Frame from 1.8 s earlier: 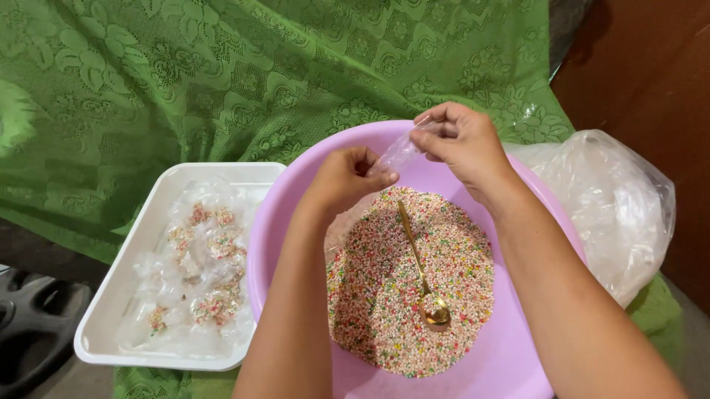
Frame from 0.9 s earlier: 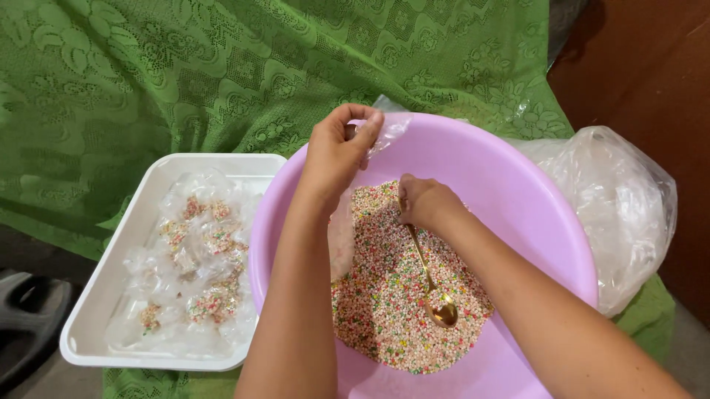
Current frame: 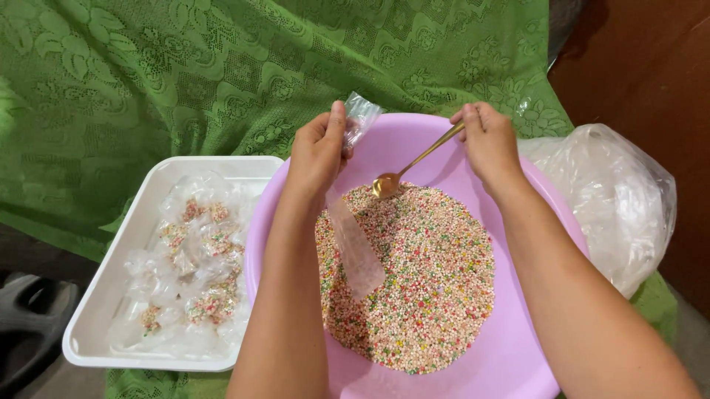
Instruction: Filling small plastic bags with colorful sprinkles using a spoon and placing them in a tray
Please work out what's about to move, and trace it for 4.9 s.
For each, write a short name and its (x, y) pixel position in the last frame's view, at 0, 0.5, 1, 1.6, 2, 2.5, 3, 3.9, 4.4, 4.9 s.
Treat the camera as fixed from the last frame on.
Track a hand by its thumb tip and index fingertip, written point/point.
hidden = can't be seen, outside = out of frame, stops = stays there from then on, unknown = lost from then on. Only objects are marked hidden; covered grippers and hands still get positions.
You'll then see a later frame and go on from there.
gold long-handled spoon: (419, 158) (408, 159) (458, 119) (460, 84) (408, 168) (413, 154) (394, 176) (437, 114) (437, 149) (423, 190)
small clear plastic bag: (341, 211) (335, 214) (336, 222) (342, 206) (332, 216) (331, 224) (332, 226) (334, 223) (340, 216) (352, 239)
left hand: (339, 103)/(356, 129) (339, 121)/(344, 147) (355, 146)/(354, 174) (317, 108)/(352, 150) (332, 110)/(360, 164) (342, 119)/(355, 164) (341, 121)/(352, 166) (336, 124)/(352, 170) (352, 125)/(356, 162) (379, 164)/(363, 190)
right hand: (472, 107)/(455, 118) (468, 115)/(445, 126) (548, 72)/(518, 87) (588, 52)/(544, 63) (448, 117)/(436, 133) (477, 108)/(455, 121) (438, 135)/(421, 148) (518, 59)/(491, 82) (500, 86)/(484, 102) (439, 151)/(444, 148)

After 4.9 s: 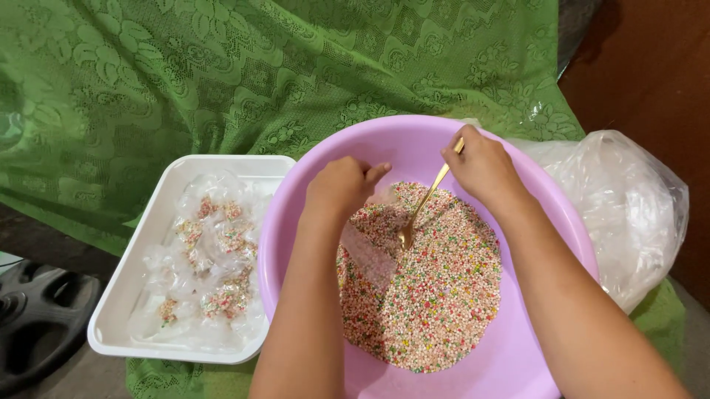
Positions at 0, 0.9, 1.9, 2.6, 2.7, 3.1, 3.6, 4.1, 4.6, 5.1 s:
small clear plastic bag: (361, 238) (387, 159) (396, 141) (392, 121) (402, 118) (406, 117) (394, 119) (251, 111) hidden hidden
left hand: (387, 167)/(372, 191) (378, 94)/(380, 102) (373, 127)/(367, 132) (386, 124)/(382, 114) (395, 125)/(393, 121) (414, 138)/(408, 134) (399, 124)/(398, 130) (249, 110)/(244, 112) (293, 191)/(285, 175) (402, 104)/(400, 102)
right hand: (448, 154)/(453, 151) (428, 156)/(432, 140) (433, 152)/(429, 146) (381, 153)/(405, 139) (392, 141)/(401, 138) (420, 126)/(416, 122) (407, 126)/(406, 124) (568, 97)/(564, 95) (606, 147)/(594, 141) (393, 150)/(391, 128)

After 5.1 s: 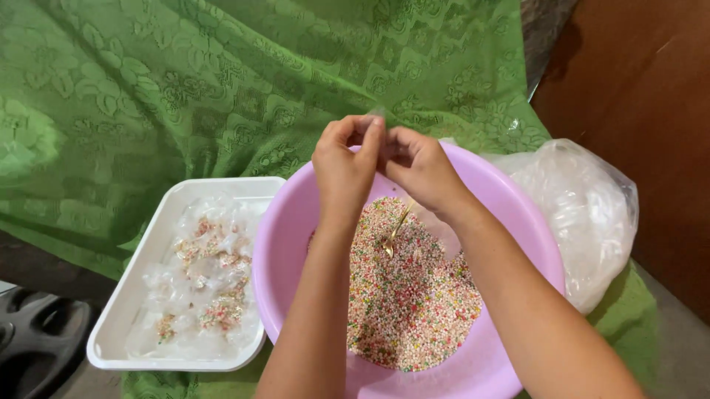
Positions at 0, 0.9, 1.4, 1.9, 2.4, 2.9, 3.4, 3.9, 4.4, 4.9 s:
small clear plastic bag: (416, 199) (355, 204) (352, 207) (354, 206) (354, 222) (351, 217) (367, 163) (348, 144) (355, 143) (337, 220)
left hand: (377, 124)/(375, 122) (374, 134)/(357, 135) (379, 145)/(379, 155) (370, 137)/(379, 162) (373, 140)/(384, 166) (373, 136)/(374, 158) (353, 153)/(341, 178) (345, 139)/(353, 150) (361, 140)/(356, 143) (361, 149)/(364, 149)
right hand: (372, 165)/(369, 145) (380, 145)/(382, 124) (415, 121)/(399, 130) (400, 162)/(391, 159) (383, 171)/(385, 161) (380, 166)/(388, 154) (423, 127)/(429, 125) (402, 181)/(398, 167) (413, 217)/(410, 215) (401, 225)/(398, 229)

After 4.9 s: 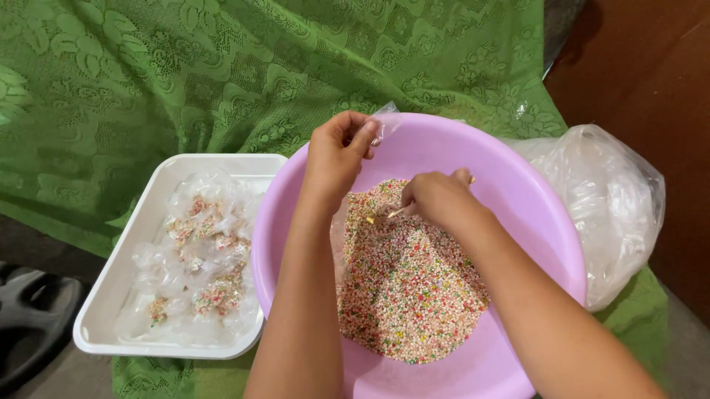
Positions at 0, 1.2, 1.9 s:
gold long-handled spoon: (408, 207) (440, 144) (463, 117)
small clear plastic bag: (344, 203) (336, 235) (345, 232)
left hand: (373, 126)/(376, 127) (346, 133)/(351, 172) (352, 138)/(366, 171)
right hand: (410, 210)/(406, 214) (508, 95)/(480, 112) (530, 68)/(497, 93)

